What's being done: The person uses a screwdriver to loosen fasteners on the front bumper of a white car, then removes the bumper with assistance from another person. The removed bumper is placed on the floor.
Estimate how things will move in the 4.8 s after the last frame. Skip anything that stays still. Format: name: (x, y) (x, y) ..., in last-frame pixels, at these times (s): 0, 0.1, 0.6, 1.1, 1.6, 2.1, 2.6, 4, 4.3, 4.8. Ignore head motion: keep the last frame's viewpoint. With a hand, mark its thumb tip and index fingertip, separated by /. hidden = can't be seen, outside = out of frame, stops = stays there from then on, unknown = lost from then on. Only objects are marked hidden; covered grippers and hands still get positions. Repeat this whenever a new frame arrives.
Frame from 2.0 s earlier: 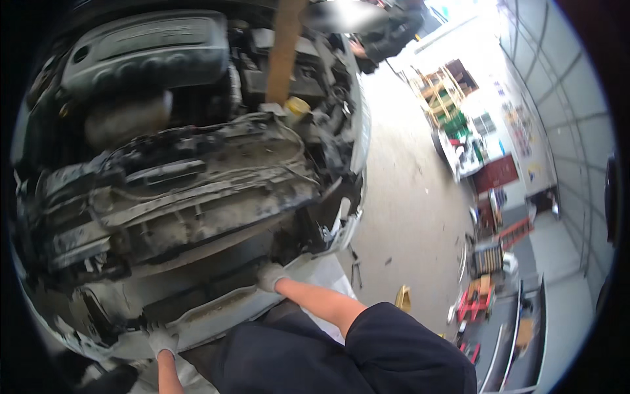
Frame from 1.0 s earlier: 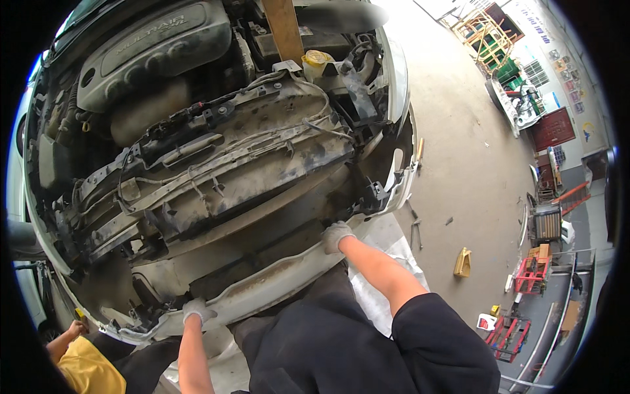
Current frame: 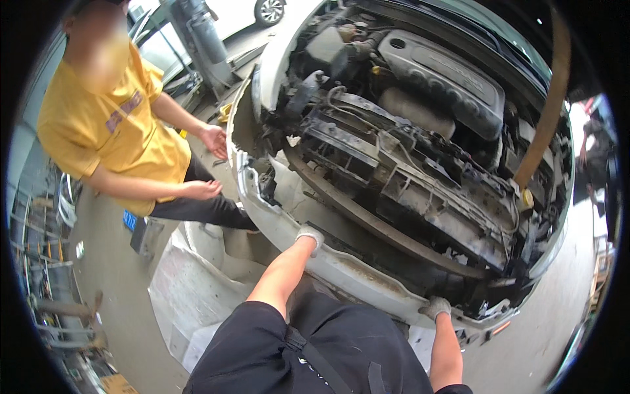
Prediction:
white car front bumper: (359, 281) (362, 285) (369, 283) (366, 281) (363, 275) (368, 273) (367, 258) (368, 247) (369, 248) (373, 253)
left hand: (311, 254)/(313, 244) (313, 253)/(315, 243) (317, 249)/(320, 239) (313, 252)/(314, 242) (311, 248)/(310, 236) (309, 239)/(310, 226) (309, 229)/(318, 209) (308, 219)/(324, 197) (309, 221)/(325, 197) (316, 222)/(328, 201)
right hand: (420, 312)/(430, 301) (421, 313)/(431, 302) (419, 314)/(429, 300) (417, 313)/(428, 303) (420, 308)/(430, 298) (424, 304)/(429, 301) (423, 294)/(429, 286) (424, 284)/(429, 279) (425, 285)/(430, 279) (426, 288)/(434, 280)

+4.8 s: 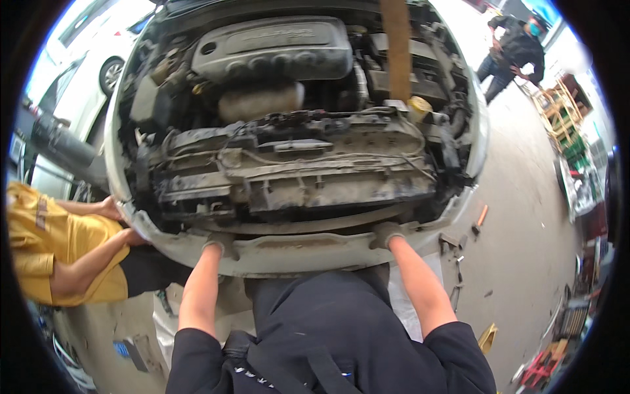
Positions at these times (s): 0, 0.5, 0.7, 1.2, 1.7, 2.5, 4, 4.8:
white car front bumper: (300, 252) (311, 255) (318, 256) (317, 259) (309, 262) (310, 257) (316, 253) (317, 246)
left hand: (236, 260)/(234, 234) (264, 257)/(256, 237) (300, 253)/(293, 239) (300, 255)/(293, 246) (300, 247)/(290, 238) (300, 250)/(287, 240) (305, 252)/(291, 239) (305, 247)/(292, 234)
right hand: (373, 247)/(376, 234) (374, 249)/(376, 231) (372, 249)/(375, 231) (364, 251)/(370, 233) (340, 256)/(347, 242) (342, 254)/(351, 241) (341, 243)/(354, 237) (341, 239)/(348, 229)

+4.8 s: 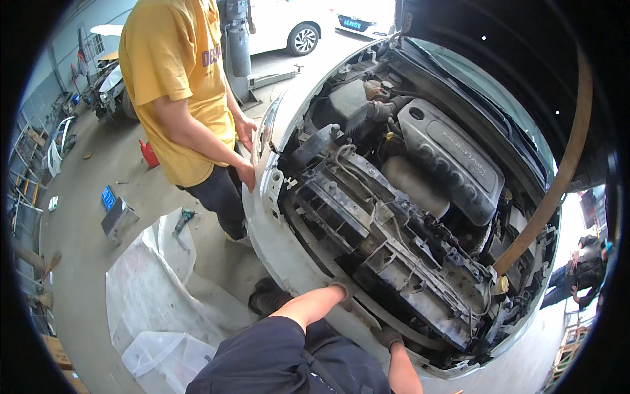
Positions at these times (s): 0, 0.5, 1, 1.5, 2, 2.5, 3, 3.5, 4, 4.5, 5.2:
white car front bumper: (352, 317) (355, 314) (365, 321) (362, 313) (348, 319) (357, 329) (376, 335) (378, 336) (380, 331) (385, 331) (418, 333)
left hand: (349, 311)/(347, 294) (352, 292)/(349, 289) (362, 302)/(363, 294) (361, 301)/(359, 291) (360, 315)/(359, 303) (362, 316)/(363, 306) (364, 319)/(363, 308) (363, 316)/(362, 307) (368, 316)/(368, 305) (356, 312)/(360, 300) (384, 345)/(378, 329)
right hand: (372, 328)/(380, 326) (373, 326)/(382, 322) (383, 328)/(393, 330) (381, 325)/(392, 327) (370, 326)/(375, 332) (454, 352)/(455, 357) (466, 361)/(469, 371) (468, 358)/(469, 368) (470, 358)/(471, 368) (468, 359)/(469, 364) (471, 365)/(471, 369)

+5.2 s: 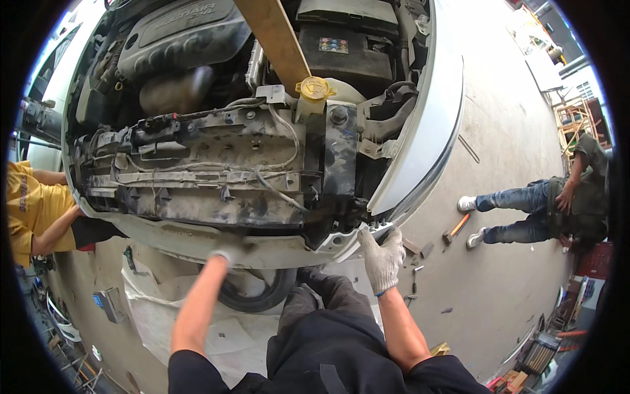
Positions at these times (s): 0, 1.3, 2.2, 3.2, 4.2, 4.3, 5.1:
white car front bumper: (202, 244) (198, 247) (222, 259) (209, 251) (207, 247) stops
left hand: (256, 248)/(245, 234) (330, 249)/(317, 238) (305, 247)/(300, 235) (305, 245)/(301, 235) (304, 244)/(298, 235) (306, 244)/(301, 235) (312, 240)/(302, 231)
right hand: (363, 231)/(378, 232) (361, 232)/(377, 233) (414, 177)/(408, 190) (395, 199)/(398, 207) (398, 194)/(402, 202) (399, 194)/(402, 203) (405, 194)/(385, 193)

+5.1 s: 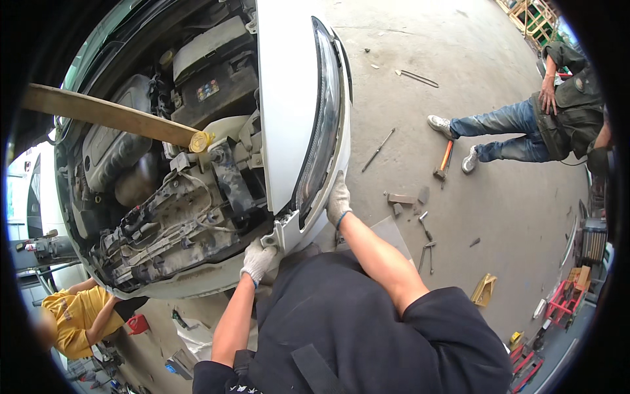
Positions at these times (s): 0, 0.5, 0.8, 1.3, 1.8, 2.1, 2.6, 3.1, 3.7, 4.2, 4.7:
white car front bumper: (197, 281) (197, 280) (198, 282) (202, 284) (208, 282) (202, 285) (201, 273) (234, 235) (309, 215) (310, 240) (206, 264)
left hand: (272, 246)/(267, 241) (270, 246)/(270, 240) (273, 240)/(263, 227) (295, 227)/(278, 220) (295, 220)/(280, 219) (285, 226)/(267, 214) (272, 235)/(267, 235) (242, 252)/(244, 252) (249, 254)/(249, 251) (249, 250)/(253, 249) (249, 239)/(252, 237)
right hand: (340, 170)/(325, 176) (338, 174)/(326, 178) (341, 171)/(328, 171) (324, 175)/(328, 167) (324, 180)/(326, 162) (325, 165)/(320, 163) (336, 184)/(331, 193) (338, 55)/(343, 46) (336, 53)/(340, 45) (359, 141)/(355, 151) (341, 171)/(334, 190)

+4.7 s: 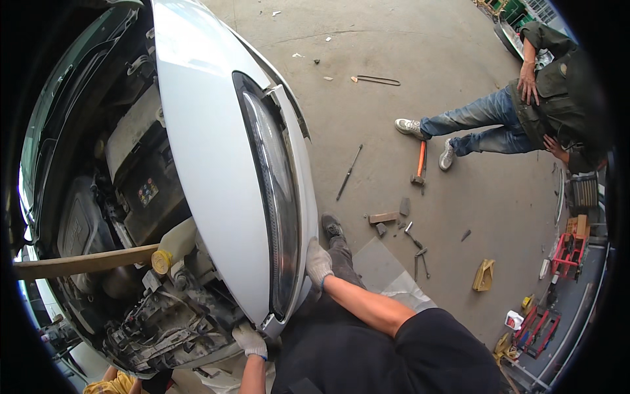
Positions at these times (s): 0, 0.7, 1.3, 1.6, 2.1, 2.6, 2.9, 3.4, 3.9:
white car front bumper: (212, 359) (213, 355) (210, 367) (212, 368) (217, 374) (218, 372) (211, 371) (217, 358) (224, 363)
left hand: (241, 320)/(244, 317) (245, 316)/(252, 317) (243, 311)/(250, 312) (271, 320)/(244, 304) (269, 315)/(249, 301) (268, 316)/(246, 300) (269, 318)/(241, 297) (272, 321)/(266, 310) (262, 315)/(263, 304)
right hand: (313, 238)/(311, 252) (313, 232)/(319, 233) (319, 218)/(323, 217) (310, 245)/(312, 241) (309, 239)/(310, 235) (301, 262)/(303, 255) (297, 269)/(298, 261) (315, 268)/(304, 267) (266, 317)/(282, 308)

